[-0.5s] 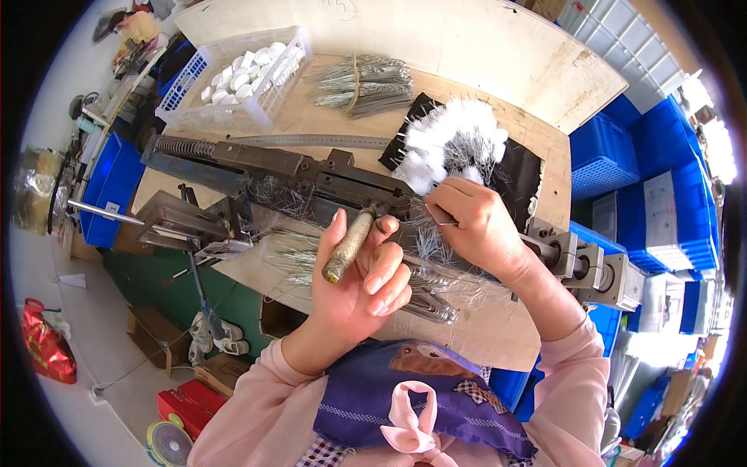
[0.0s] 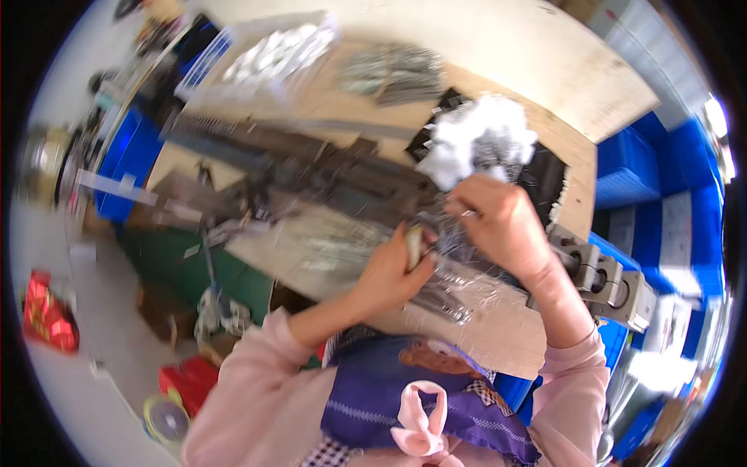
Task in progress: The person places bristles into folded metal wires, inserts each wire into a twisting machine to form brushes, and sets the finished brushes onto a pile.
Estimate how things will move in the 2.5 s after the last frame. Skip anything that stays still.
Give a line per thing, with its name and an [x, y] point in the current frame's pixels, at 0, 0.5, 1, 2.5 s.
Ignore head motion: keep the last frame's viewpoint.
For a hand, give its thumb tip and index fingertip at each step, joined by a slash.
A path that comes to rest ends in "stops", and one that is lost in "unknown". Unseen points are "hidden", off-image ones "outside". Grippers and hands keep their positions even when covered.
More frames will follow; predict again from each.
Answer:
small bunch of white bristles: hidden hidden [289, 213] [473, 208]
small yellow-brown hand tool: hidden [492, 238] [492, 239] [463, 203]
left hand: [427, 254]/[428, 238] [200, 261]/[194, 255] [281, 208]/[305, 221] [472, 211]/[482, 229]
right hand: [463, 210]/[463, 203] [497, 232]/[503, 227] [493, 231]/[508, 230] [490, 211]/[478, 194]

